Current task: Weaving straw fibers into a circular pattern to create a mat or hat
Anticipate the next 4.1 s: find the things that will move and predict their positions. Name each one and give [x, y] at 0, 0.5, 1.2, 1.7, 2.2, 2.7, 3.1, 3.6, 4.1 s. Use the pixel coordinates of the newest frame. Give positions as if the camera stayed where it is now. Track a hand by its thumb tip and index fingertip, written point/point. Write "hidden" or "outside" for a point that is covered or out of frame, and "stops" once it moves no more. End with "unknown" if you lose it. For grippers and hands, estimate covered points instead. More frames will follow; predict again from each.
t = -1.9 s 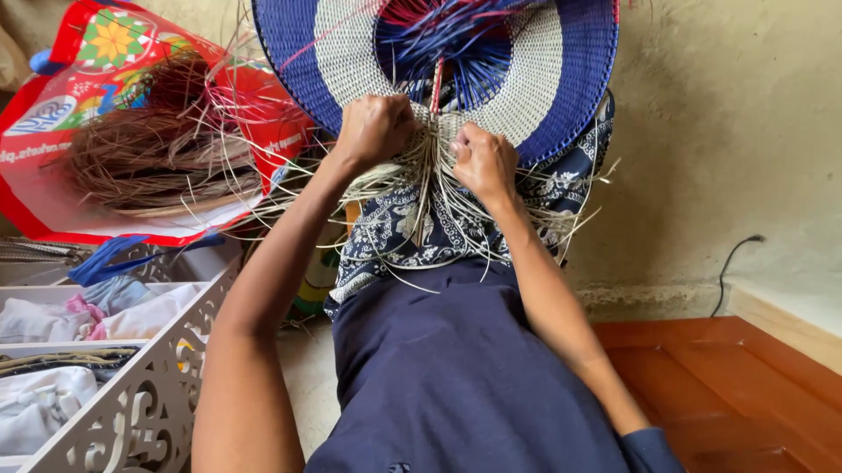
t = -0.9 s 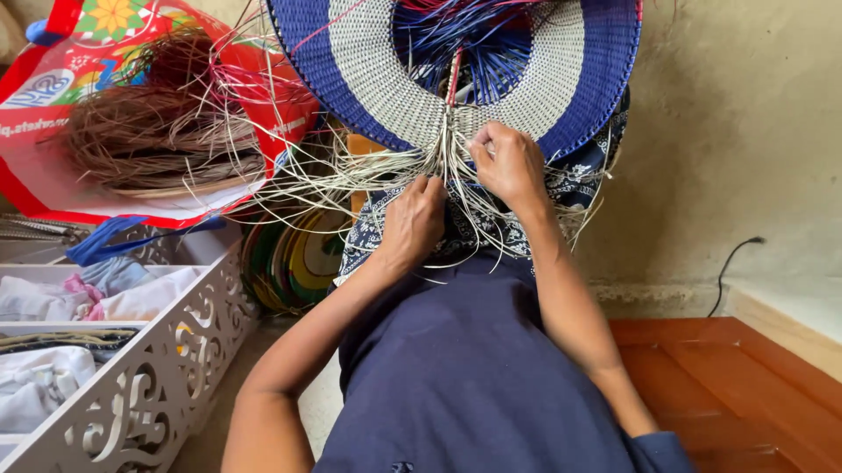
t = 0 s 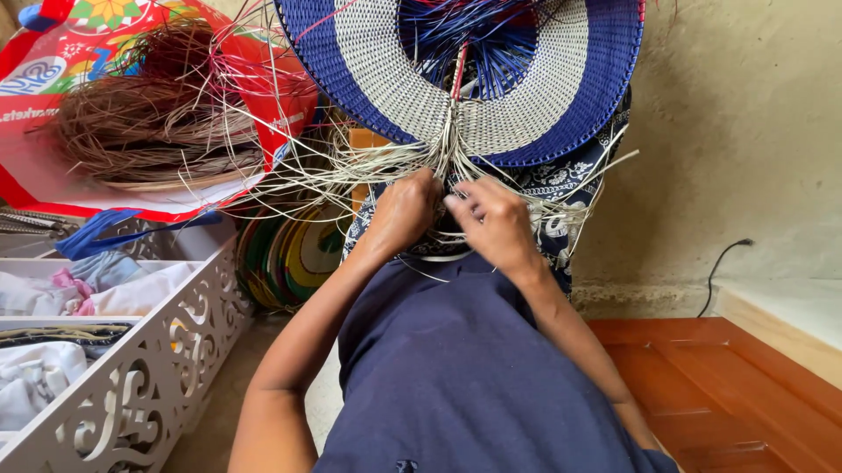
left hand: [438, 190]/[429, 197] [446, 188]/[430, 196] [433, 190]/[427, 194] [432, 190]/[423, 195] [428, 184]/[422, 193] [432, 193]/[423, 197] [427, 204]/[423, 205] [428, 224]/[436, 188] [437, 238]/[442, 213]
right hand: [448, 207]/[458, 192] [447, 224]/[450, 224] [494, 151]/[496, 144] [480, 136]/[478, 133] [472, 144]/[473, 136] [466, 149]/[467, 141] [475, 141]/[475, 135] [469, 151]/[463, 142] [445, 152]/[466, 156]

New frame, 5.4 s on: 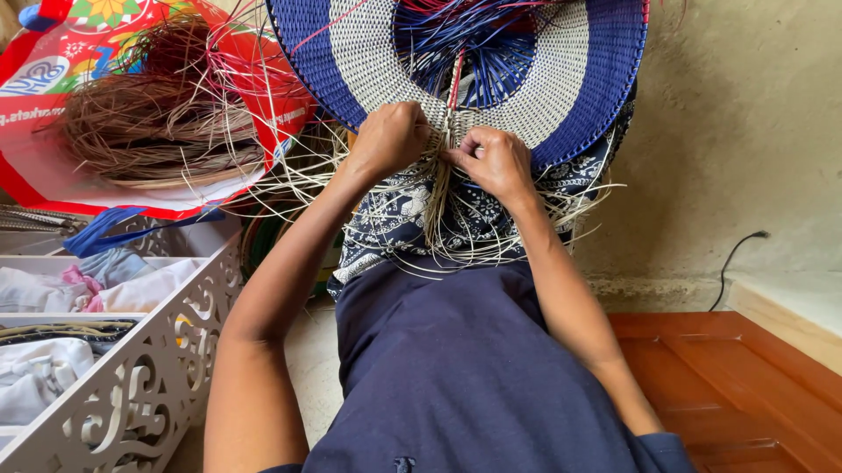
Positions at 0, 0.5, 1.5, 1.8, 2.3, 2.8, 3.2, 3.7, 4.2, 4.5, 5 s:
round blue and cream woven fan: [458, 62] [457, 63] [459, 65] [457, 65] [458, 55] [459, 60] [454, 53] [454, 55] [458, 47] stops
bunch of cream straw fibers: [439, 177] [440, 179] [439, 180] [438, 180] [440, 178] [439, 181] [442, 173] [441, 169] [447, 158] stops
left hand: [423, 130]/[420, 133] [433, 150]/[429, 154] [432, 143]/[426, 144] [425, 139]/[422, 137] [454, 153]/[446, 150] [459, 170]/[463, 157] [449, 146]/[431, 150] [457, 140]/[424, 138] [270, 71]/[271, 87] [229, 96]/[204, 99] [430, 124]/[421, 120]
right hand: [447, 155]/[466, 158] [445, 157]/[465, 160] [453, 153]/[467, 158] [451, 153]/[467, 158] [464, 157]/[469, 154] [478, 138]/[465, 119] outside [490, 124]/[485, 132] [794, 184]/[791, 170] [800, 129]/outside [469, 139]/[471, 133]

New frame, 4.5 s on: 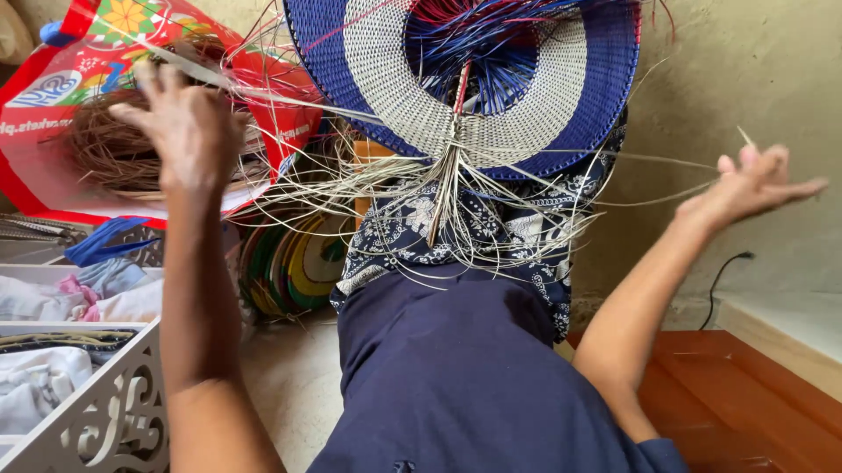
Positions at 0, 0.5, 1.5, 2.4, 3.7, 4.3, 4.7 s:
round blue and cream woven fan: [462, 68] [456, 72] [456, 76] [458, 74] [453, 81] stops
bunch of cream straw fibers: [447, 173] [442, 176] [441, 178] [442, 177] [437, 181] [440, 185] [438, 191]
left hand: [242, 112]/[219, 114] [431, 142]/[422, 139] [440, 130]/[431, 133] [458, 137]/[430, 130] [422, 152]/[414, 151] [417, 156]/[408, 157] [455, 152]/[458, 152]
right hand: [777, 150]/[818, 163] [467, 156]/[470, 151] [456, 151]/[450, 148] [454, 146]/[454, 148] [460, 160]/[461, 164] [468, 165]/[470, 168] [473, 163]/[472, 161]

